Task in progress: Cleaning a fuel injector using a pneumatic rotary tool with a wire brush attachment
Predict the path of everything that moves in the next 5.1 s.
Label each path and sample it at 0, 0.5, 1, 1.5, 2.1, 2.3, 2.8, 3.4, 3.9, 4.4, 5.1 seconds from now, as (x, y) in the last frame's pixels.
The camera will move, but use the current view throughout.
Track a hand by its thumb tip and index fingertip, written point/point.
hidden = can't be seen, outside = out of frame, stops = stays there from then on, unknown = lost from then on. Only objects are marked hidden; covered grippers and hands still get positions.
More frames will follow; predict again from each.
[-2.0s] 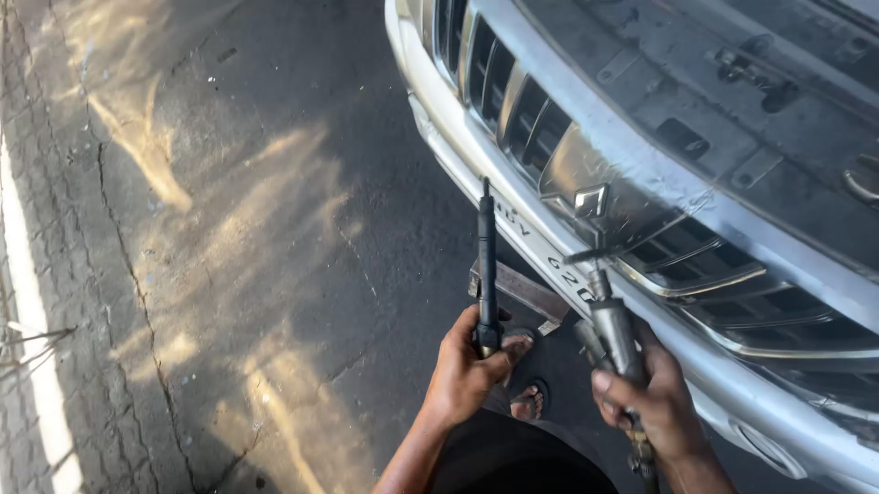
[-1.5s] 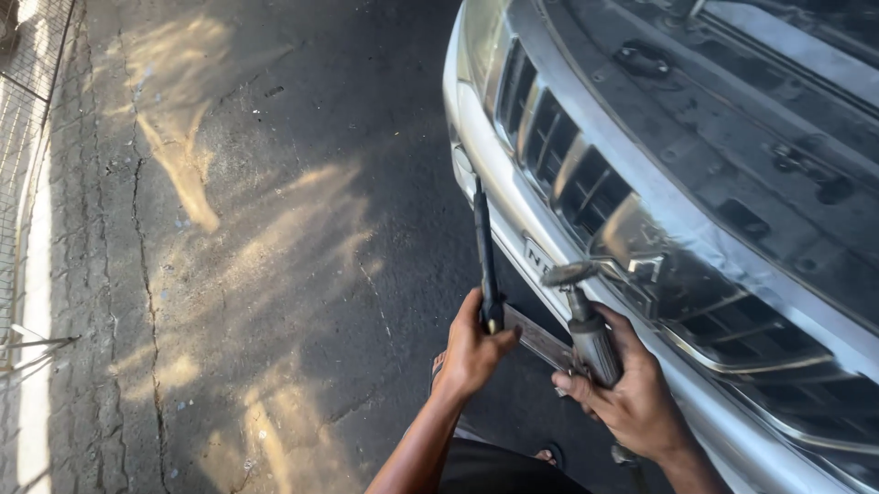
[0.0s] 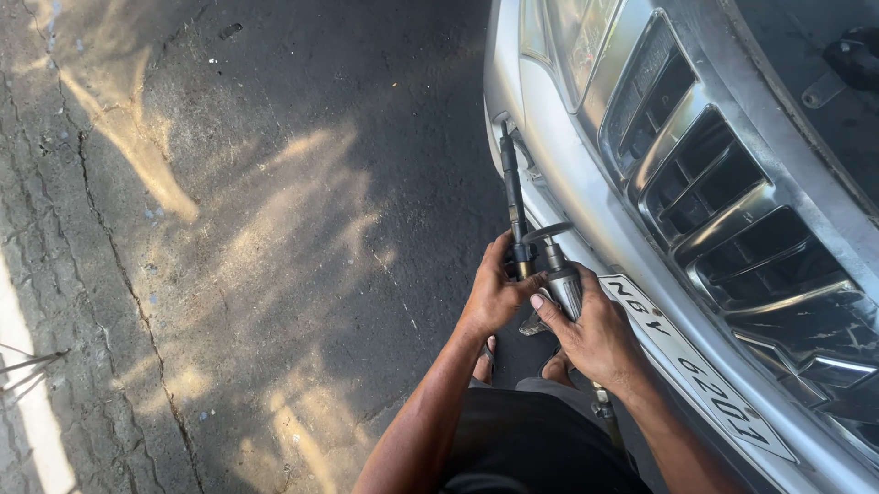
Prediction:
black fuel injector: (516, 210) (514, 212) (515, 207) (514, 211) (528, 218) (535, 217) (543, 228) (534, 226) (525, 219) (504, 211) (488, 207)
pneumatic rotary tool with wire brush: (564, 285) (559, 283) (560, 290) (564, 296) (550, 303) (557, 300) (571, 283) (573, 294) (571, 296) (569, 298) (560, 296)
left hand: (548, 279)/(522, 231) (542, 280)/(516, 231) (546, 279)/(518, 227) (545, 283)/(514, 231) (547, 287)/(534, 238) (543, 290)/(531, 240) (550, 302)/(535, 254) (552, 311)/(536, 259) (550, 289)/(531, 243) (528, 273)/(510, 231) (519, 263)/(506, 223)
right hand: (536, 297)/(567, 266) (529, 301)/(565, 267) (529, 306)/(567, 270) (535, 309)/(570, 277) (523, 325)/(553, 278) (529, 319)/(560, 276) (540, 296)/(577, 264) (541, 307)/(576, 275) (539, 315)/(574, 276) (539, 315)/(572, 276) (528, 315)/(559, 275)

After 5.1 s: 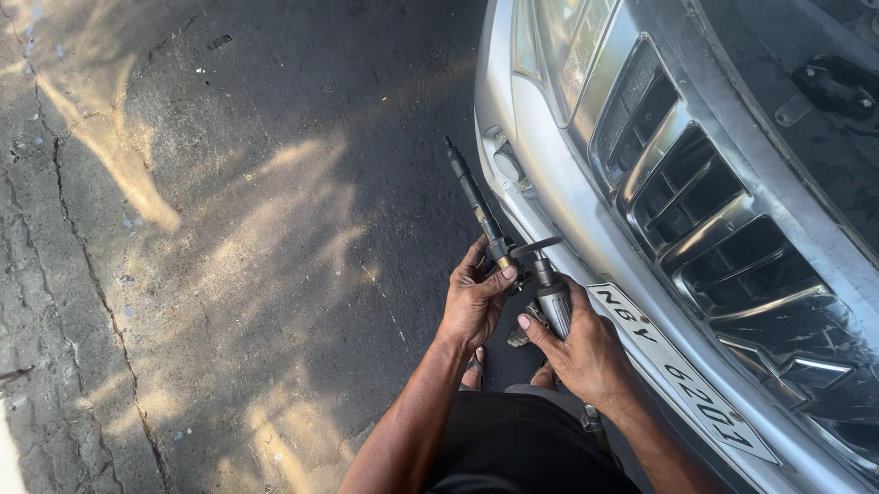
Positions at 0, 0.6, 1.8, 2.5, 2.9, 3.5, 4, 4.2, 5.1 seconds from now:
black fuel injector: (483, 215) (500, 219) (526, 233) (527, 228) (535, 229) (539, 227) (546, 225) (560, 222) (552, 216)
pneumatic rotary tool with wire brush: (555, 302) (555, 299) (571, 273) (565, 288) (571, 278) (573, 284) (587, 268) (600, 242) (609, 255)
left hand: (514, 270)/(500, 232) (515, 289)/(513, 237) (553, 311)/(530, 253) (550, 311)/(530, 245) (556, 309)/(536, 244) (557, 309)/(536, 246) (560, 309)/(543, 240) (574, 315)/(552, 241) (566, 304)/(552, 229)
right hand: (524, 320)/(552, 282) (524, 320)/(554, 280) (535, 291)/(575, 249) (529, 302)/(568, 261) (532, 301)/(572, 262) (537, 300)/(579, 258) (551, 285)/(589, 241) (560, 262)/(610, 210) (562, 277)/(622, 211)

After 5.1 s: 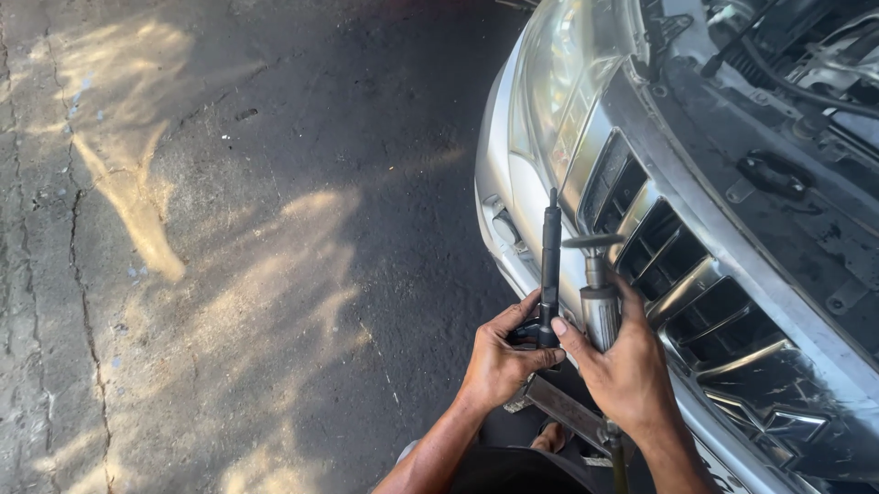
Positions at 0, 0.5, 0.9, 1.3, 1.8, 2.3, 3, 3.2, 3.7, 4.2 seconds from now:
black fuel injector: (549, 274) (584, 281) (689, 265) (793, 240) outside outside outside outside stops
pneumatic rotary tool with wire brush: (600, 309) (628, 328) (736, 323) (803, 314) outside outside outside outside outside outside
left hand: (564, 354)/(549, 286) (591, 361)/(579, 295) (698, 346)/(680, 281) (790, 309)/(776, 250) outside outside outside outside outside outside
right hand: (560, 327)/(609, 271) (587, 340)/(635, 291) (698, 323)/(738, 292) (768, 312)/(797, 285) outside outside outside outside outside outside

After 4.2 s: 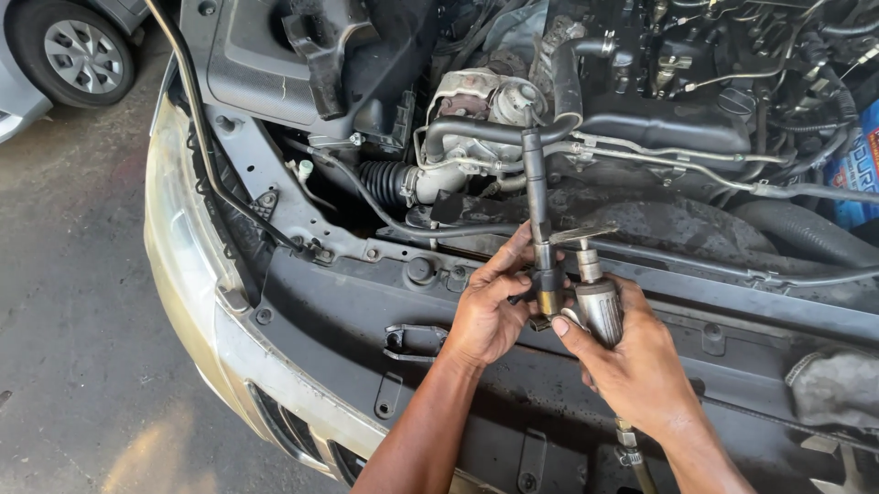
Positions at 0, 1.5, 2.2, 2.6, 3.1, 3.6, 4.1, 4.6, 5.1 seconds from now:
black fuel injector: (541, 224) (558, 224) (543, 215) (548, 236) (533, 359) (430, 462) (317, 471) (314, 464) (312, 475)
pneumatic rotary tool with wire brush: (599, 305) (612, 286) (581, 296) (618, 302) (654, 476) outside outside outside outside
left hand: (530, 283)/(534, 225) (546, 280)/(554, 234) (544, 272)/(538, 226) (552, 284)/(542, 239) (526, 385)/(534, 362) outside/(450, 451) (297, 479)/(350, 433) (292, 466)/(347, 437) (298, 474)/(320, 475)
right hand: (560, 321)/(586, 289) (569, 303)/(599, 268) (539, 315)/(571, 275) (578, 327)/(596, 294) outside/(617, 426) outside outside outside outside

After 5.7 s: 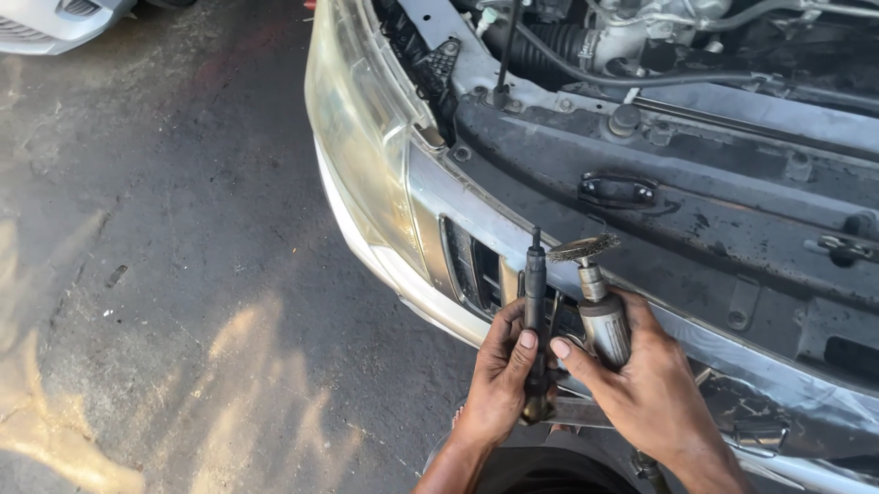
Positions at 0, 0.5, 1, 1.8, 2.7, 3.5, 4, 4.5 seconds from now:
black fuel injector: (536, 324) (546, 324) (530, 309) (495, 349) (450, 380) (448, 378) stops
pneumatic rotary tool with wire brush: (604, 325) (577, 334) (570, 323) (523, 349) (462, 383) (453, 373) (448, 373) (445, 372)
left hand: (530, 335)/(540, 302) (547, 333)/(549, 304) (532, 315)/(525, 285) (496, 350)/(485, 323) (458, 390)/(442, 370) (451, 381)/(442, 369) stops
right hand: (560, 346)/(594, 292) (535, 355)/(564, 303) (531, 338)/(560, 296) (489, 378)/(517, 338) (443, 394)/(467, 385) (438, 380)/(454, 379) (433, 380)/(449, 379) (431, 380)/(447, 378)

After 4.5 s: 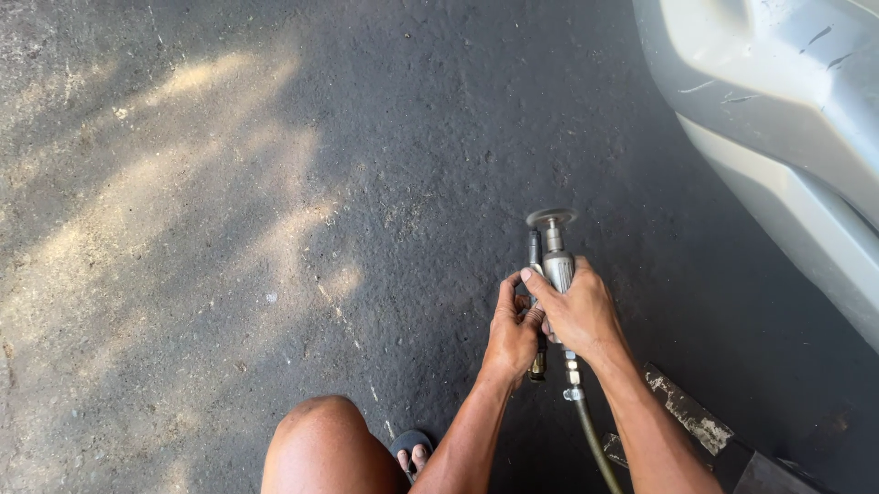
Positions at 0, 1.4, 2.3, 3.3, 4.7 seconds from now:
black fuel injector: (536, 281) (542, 284) (555, 364) (576, 344) (581, 344)
pneumatic rotary tool with wire brush: (558, 273) (571, 285) (608, 370) (608, 386) (618, 391)
left hand: (543, 300)/(531, 276) (551, 309)/(539, 280) (559, 358)/(560, 344) (580, 357)/(574, 330) (575, 344)/(585, 320)
right hand: (526, 271)/(549, 285) (536, 282)/(560, 295) (569, 380)/(585, 367) (568, 394)/(588, 388) (583, 398)/(592, 380)

